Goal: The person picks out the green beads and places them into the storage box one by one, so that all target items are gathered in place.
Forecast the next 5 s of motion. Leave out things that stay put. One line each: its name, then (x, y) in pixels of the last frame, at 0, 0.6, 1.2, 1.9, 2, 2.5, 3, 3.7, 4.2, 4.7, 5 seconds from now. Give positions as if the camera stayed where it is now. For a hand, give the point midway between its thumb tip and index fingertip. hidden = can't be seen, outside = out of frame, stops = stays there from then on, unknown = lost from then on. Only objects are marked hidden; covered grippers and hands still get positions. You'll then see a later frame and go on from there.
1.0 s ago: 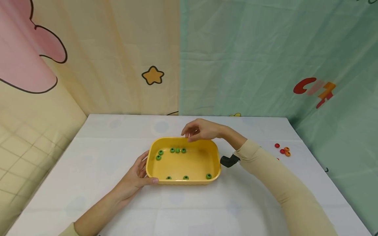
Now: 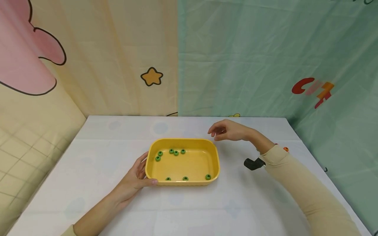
green bead: (259, 149) (259, 149) (259, 149) (259, 149) (259, 149) (259, 149) (257, 147) (254, 141) (246, 139) (234, 138) (226, 138)
right hand: (210, 138) (229, 136) (246, 137) (257, 144) (257, 145) (256, 150) (255, 150) (252, 143) (244, 141) (234, 140) (226, 141)

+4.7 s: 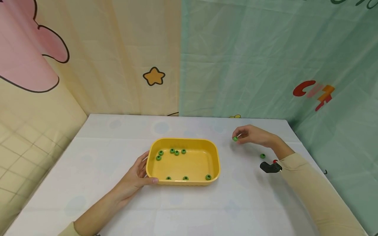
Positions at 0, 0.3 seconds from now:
green bead: (235, 139) (226, 139)
right hand: (234, 141) (226, 142)

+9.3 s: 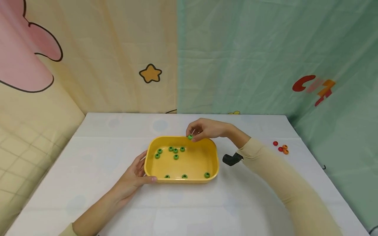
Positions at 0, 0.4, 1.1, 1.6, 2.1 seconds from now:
green bead: (190, 137) (178, 139) (159, 165) stops
right hand: (189, 140) (177, 141) (166, 140) (172, 140) (182, 138)

